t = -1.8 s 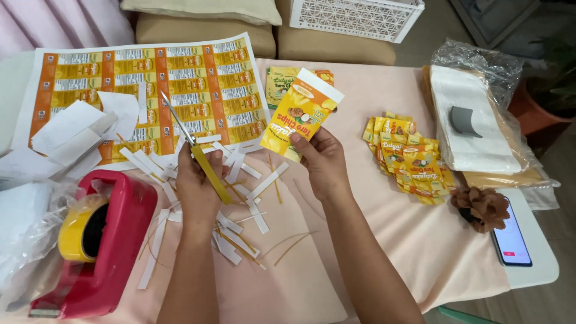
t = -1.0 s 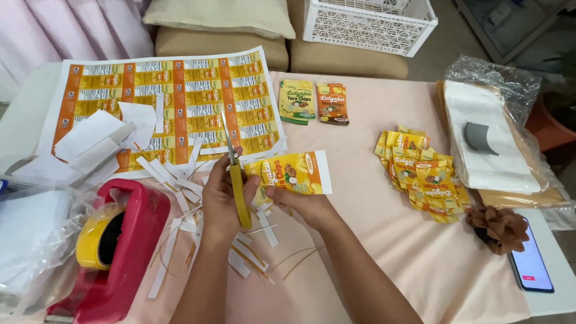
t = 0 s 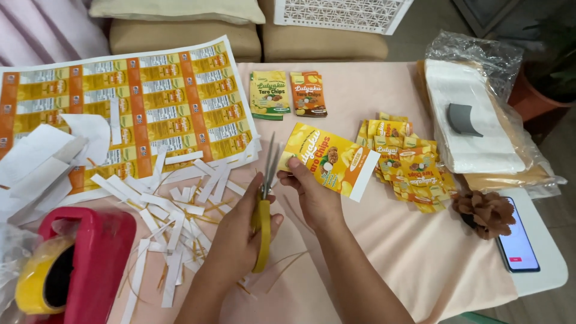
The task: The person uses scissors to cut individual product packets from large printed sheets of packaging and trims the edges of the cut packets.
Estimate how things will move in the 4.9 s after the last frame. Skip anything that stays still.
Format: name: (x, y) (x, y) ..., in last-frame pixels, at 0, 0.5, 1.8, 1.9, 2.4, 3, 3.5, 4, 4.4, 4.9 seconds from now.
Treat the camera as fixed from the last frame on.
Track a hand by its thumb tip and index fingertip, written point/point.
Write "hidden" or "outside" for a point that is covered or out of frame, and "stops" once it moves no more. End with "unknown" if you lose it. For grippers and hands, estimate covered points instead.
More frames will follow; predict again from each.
yellow-handled scissors: (264, 203) (266, 206) (265, 205) (265, 205) (266, 206) (268, 207) (262, 203) (263, 203) (260, 201) (228, 188)
yellow taro chips packet label: (328, 160) (330, 162) (329, 165) (329, 166) (329, 165) (330, 164) (318, 169) (318, 168) (312, 171) (309, 164)
left hand: (281, 219)/(261, 175) (280, 222)/(259, 176) (279, 220)/(257, 177) (277, 220)/(257, 177) (275, 220)/(260, 179) (277, 220)/(263, 181) (273, 218)/(256, 177) (274, 217)/(260, 179) (272, 216)/(256, 177) (249, 197)/(222, 169)
right hand: (293, 160)/(299, 152) (294, 162)/(299, 150) (290, 163)/(299, 150) (290, 163)/(297, 151) (290, 164)/(297, 150) (292, 162)/(298, 151) (280, 169)/(281, 163) (280, 168)/(282, 161) (274, 171)/(276, 165) (279, 170)/(278, 166)

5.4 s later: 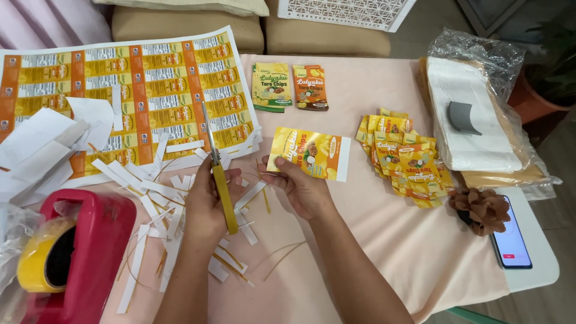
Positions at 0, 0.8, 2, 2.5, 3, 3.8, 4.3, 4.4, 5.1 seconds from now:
yellow-handled scissors: (218, 169) (201, 168) (272, 197) (271, 196) (271, 196) (271, 195) (268, 193) stops
yellow taro chips packet label: (309, 154) (251, 163) (324, 146) (323, 146) (323, 147) (323, 145) (315, 151) (316, 151) (308, 154)
left hand: (239, 177)/(213, 156) (224, 176)/(198, 154) (285, 211)/(265, 166) (284, 210)/(264, 166) (282, 210)/(265, 166) (282, 209)/(268, 169) (282, 208)/(263, 169) (280, 209)/(263, 170) (280, 204)/(276, 182)
right hand: (276, 159)/(274, 156) (278, 161)/(279, 157) (303, 146)/(306, 132) (303, 147)/(307, 132) (303, 147)/(308, 132) (302, 146)/(307, 131) (290, 152)/(293, 140) (291, 152)/(293, 140) (283, 155)/(283, 145)

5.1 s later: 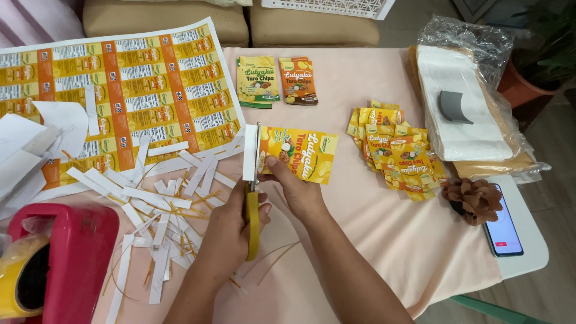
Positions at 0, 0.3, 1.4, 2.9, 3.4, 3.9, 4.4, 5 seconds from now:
yellow-handled scissors: (252, 195) (235, 187) (130, 178) (118, 180) (123, 176) stops
yellow taro chips packet label: (296, 155) (310, 140) hidden hidden hidden hidden hidden hidden
large printed sheet of yellow and orange labels: (104, 110) (104, 110) (53, 115) (30, 122) (21, 122) outside outside (193, 8)
left hand: (268, 209)/(263, 185) (258, 194)/(246, 170) (156, 167)/(131, 163) (139, 171)/(124, 165) (143, 169)/(126, 164) (145, 168)/(130, 163) (147, 168)/(133, 161) (154, 169)/(126, 158)
right hand: (269, 157)/(269, 146) (288, 141)/(292, 140) (218, 112)/(227, 89) (224, 113)/(224, 94) (208, 105)/(224, 93) (197, 117)/(197, 95) (239, 78)/(234, 56) (342, 93)/(355, 68)

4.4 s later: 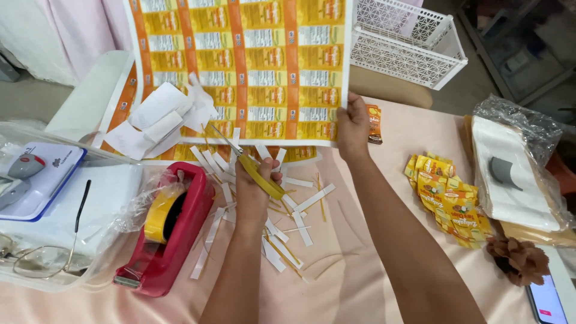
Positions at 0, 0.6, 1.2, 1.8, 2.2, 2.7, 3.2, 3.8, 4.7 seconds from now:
yellow-handled scissors: (245, 161) (250, 160) (304, 174) (311, 276) (296, 296) (307, 310) (330, 288) (334, 286) (337, 286)
large printed sheet of yellow and orange labels: (241, 63) (368, 61) (322, 153) (311, 159) (303, 159) (312, 169) (333, 168) (334, 168) (329, 169)
left hand: (268, 158)/(247, 152) (274, 159)/(248, 148) (314, 191)/(307, 155) (300, 299)/(322, 256) (312, 318)/(313, 302) outside (340, 309)/(334, 268) (345, 305)/(337, 267) (350, 305)/(349, 274)
right hand: (339, 109)/(341, 93) (421, 136)/(437, 120) (413, 235)/(422, 217) (399, 224)/(405, 205) (374, 239)/(381, 212) (374, 256)/(385, 217) (396, 261)/(416, 219) (395, 266)/(415, 225) (394, 268)/(412, 229)

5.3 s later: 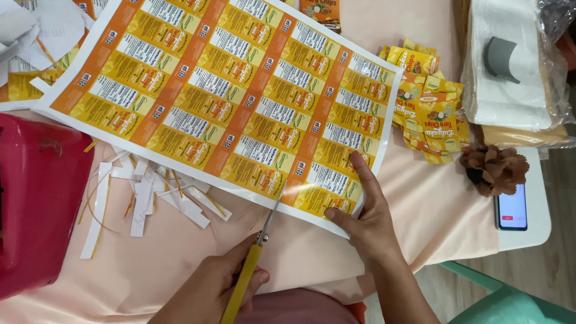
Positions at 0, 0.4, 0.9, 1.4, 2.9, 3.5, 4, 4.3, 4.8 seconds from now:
yellow-handled scissors: (256, 250) (257, 251) (263, 235) (262, 235) (265, 228) (264, 231) (266, 231) (269, 222) (261, 235)
large printed sheet of yellow and orange labels: (230, 94) (231, 94) (229, 97) (229, 98) (223, 98) (220, 100) (219, 102) (221, 102) (223, 115)
left hand: (266, 276)/(276, 239) (268, 279)/(265, 214) (274, 263)/(275, 203) (274, 263)/(274, 205) (278, 252)/(282, 233) (275, 256)/(278, 242) (276, 257)/(283, 224) (277, 246)/(276, 256) (272, 263)/(261, 273)
right hand: (326, 212)/(354, 156) (327, 214)/(355, 156) (327, 218)/(354, 159) (326, 220)/(352, 160) (328, 198)/(345, 148) (326, 202)/(344, 151) (325, 204)/(344, 154) (326, 205)/(345, 155) (322, 234)/(344, 179)

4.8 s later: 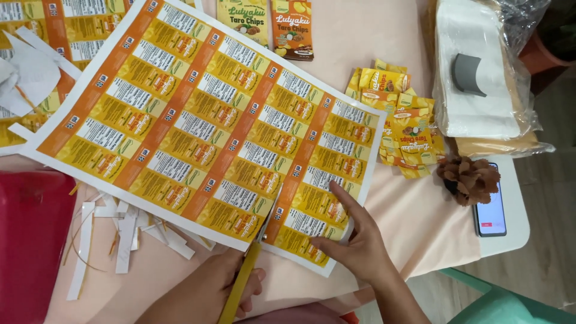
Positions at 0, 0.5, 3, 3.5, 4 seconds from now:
yellow-handled scissors: (254, 248) (261, 236) hidden hidden hidden
left hand: (265, 274)/(255, 284) (268, 264)/(281, 241) unknown
right hand: (314, 240)/(333, 185) (313, 244)/(328, 189) (329, 181)/(350, 141) stops

